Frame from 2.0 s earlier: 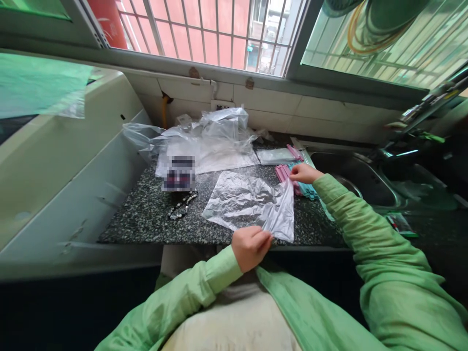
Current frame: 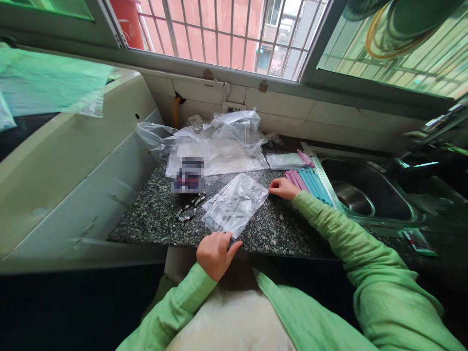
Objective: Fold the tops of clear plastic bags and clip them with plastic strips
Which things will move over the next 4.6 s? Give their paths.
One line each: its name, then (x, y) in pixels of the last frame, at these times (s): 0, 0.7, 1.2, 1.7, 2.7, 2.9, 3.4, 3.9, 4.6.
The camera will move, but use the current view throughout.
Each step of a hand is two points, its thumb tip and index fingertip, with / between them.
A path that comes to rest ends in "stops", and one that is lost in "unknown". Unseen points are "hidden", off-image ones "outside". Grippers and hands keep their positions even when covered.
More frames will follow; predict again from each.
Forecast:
clear plastic bag: (235, 204) (244, 205) (246, 208) (247, 205) (244, 203) (244, 205) (237, 210) (239, 217) (257, 224)
left hand: (239, 240)/(232, 235) (226, 231)/(226, 232) (221, 207)/(219, 207) (232, 207)/(232, 204) (230, 230)/(225, 233) (225, 232)/(222, 234) (208, 230)/(210, 230) (205, 231)/(208, 232) (232, 235)/(237, 225)
right hand: (269, 190)/(270, 193) (283, 207)/(284, 210) (276, 188)/(274, 190) (267, 182)/(266, 183) (260, 210)/(258, 206) (275, 213)/(272, 207) (274, 225)/(272, 222) (274, 240)/(271, 222) (284, 251)/(285, 254)

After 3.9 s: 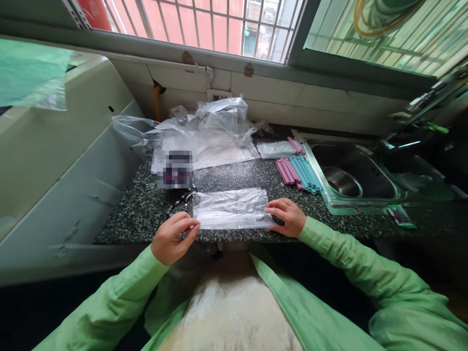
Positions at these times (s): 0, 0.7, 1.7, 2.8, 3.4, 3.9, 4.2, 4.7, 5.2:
clear plastic bag: (231, 209) (250, 213) (228, 223) (240, 215) (228, 198) (226, 198) (225, 199) (227, 199) (235, 205)
left hand: (197, 225)/(200, 226) (225, 226)/(230, 216) (203, 244)/(210, 241) (216, 222)/(215, 229) (210, 221)/(208, 232) (212, 220)/(209, 231) (212, 227)/(211, 221) (217, 226)/(217, 227) (221, 231)/(220, 233)
right hand: (268, 227)/(264, 211) (277, 237)/(279, 240) (249, 213)/(244, 214) (256, 202)/(257, 206) (247, 194)/(253, 200) (246, 194)/(252, 199) (249, 195)/(248, 192) (242, 218)/(241, 207) (258, 207)/(254, 205)

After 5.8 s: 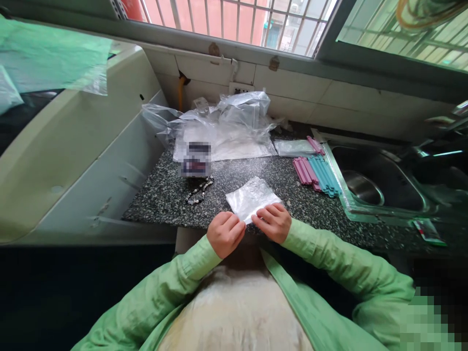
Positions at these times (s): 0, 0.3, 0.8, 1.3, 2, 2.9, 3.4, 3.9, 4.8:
clear plastic bag: (252, 199) (252, 197) (249, 181) (251, 177) (266, 181) (248, 174) (250, 176) (249, 178) (249, 181)
left hand: (244, 227)/(243, 228) (242, 218)/(243, 207) (240, 171)/(234, 177) (242, 165)/(236, 165) (276, 159)/(270, 161) (239, 149)/(237, 157) (236, 150)/(236, 155) (238, 151)/(238, 157) (243, 155)/(242, 160)
right hand: (255, 220)/(252, 218) (260, 216)/(258, 216) (268, 180)/(270, 182) (266, 157)/(268, 163) (269, 161)/(270, 167) (268, 173)/(271, 178) (270, 171)/(274, 177) (269, 176)/(273, 182) (264, 180)/(271, 184)

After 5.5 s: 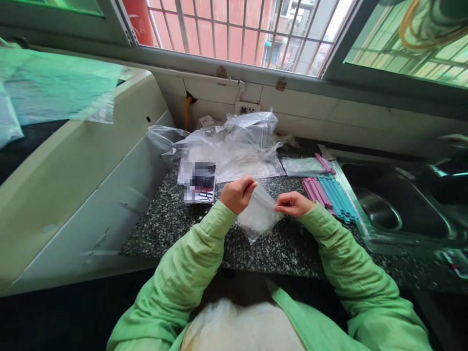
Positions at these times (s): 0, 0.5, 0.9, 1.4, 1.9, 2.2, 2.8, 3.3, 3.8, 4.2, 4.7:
clear plastic bag: (258, 213) (259, 215) (259, 216) (260, 217) (261, 218) (261, 219) (261, 220) (261, 221) (262, 221) (265, 214) (265, 206)
left hand: (255, 184)/(253, 188) (258, 187)/(256, 190) (258, 187)/(256, 191) (260, 188)/(257, 192) (262, 189)/(258, 192) (261, 188)/(258, 192) (262, 191)/(259, 194) (263, 191)/(260, 195) (264, 192)/(261, 196) (266, 194)/(260, 193) (260, 188)/(256, 192)
right hand: (273, 210)/(279, 212) (270, 206)/(274, 209) (269, 206)/(274, 209) (271, 208)/(276, 211) (270, 206)/(273, 208) (269, 206)/(274, 210) (269, 206)/(274, 210) (267, 205)/(272, 207) (267, 204)/(273, 208) (272, 199)/(277, 204) (278, 194)/(279, 198)

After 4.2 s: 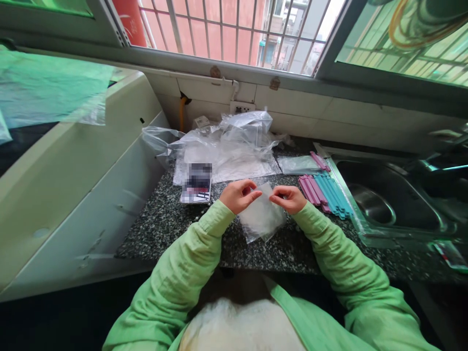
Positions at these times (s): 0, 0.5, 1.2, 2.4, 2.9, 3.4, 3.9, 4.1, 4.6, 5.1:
right hand: (267, 197)/(273, 202) (273, 192)/(275, 196) (275, 192)/(277, 195) (278, 187)/(277, 189) (276, 186)/(277, 190) (278, 186)/(278, 190) (273, 192)/(275, 196) (273, 191)/(274, 195) (275, 188)/(275, 191) (277, 186)/(277, 190)

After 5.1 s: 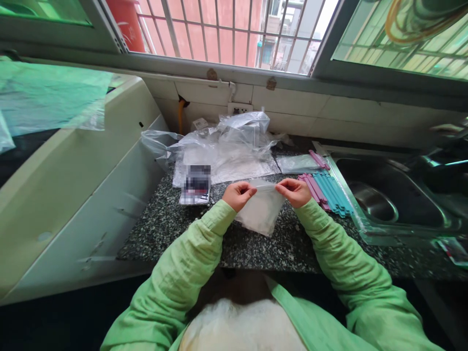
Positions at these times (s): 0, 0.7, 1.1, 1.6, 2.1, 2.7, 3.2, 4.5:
clear plastic bag: (260, 207) (263, 215) (264, 216) (265, 213) (267, 207) (267, 212) (268, 213) (275, 202)
left hand: (259, 189)/(252, 195) (264, 197)/(258, 202) (264, 197)/(259, 203) (266, 199)/(257, 204) (266, 198)/(259, 202) (267, 202)/(260, 206) (270, 203)/(260, 207) (271, 207)/(254, 210)
right hand: (275, 186)/(276, 189) (269, 198)/(269, 191) (270, 191)/(272, 196) (273, 188)/(275, 192) (277, 184)/(278, 187) (274, 188)/(275, 188) (276, 186)/(275, 191) (285, 178)/(284, 181)

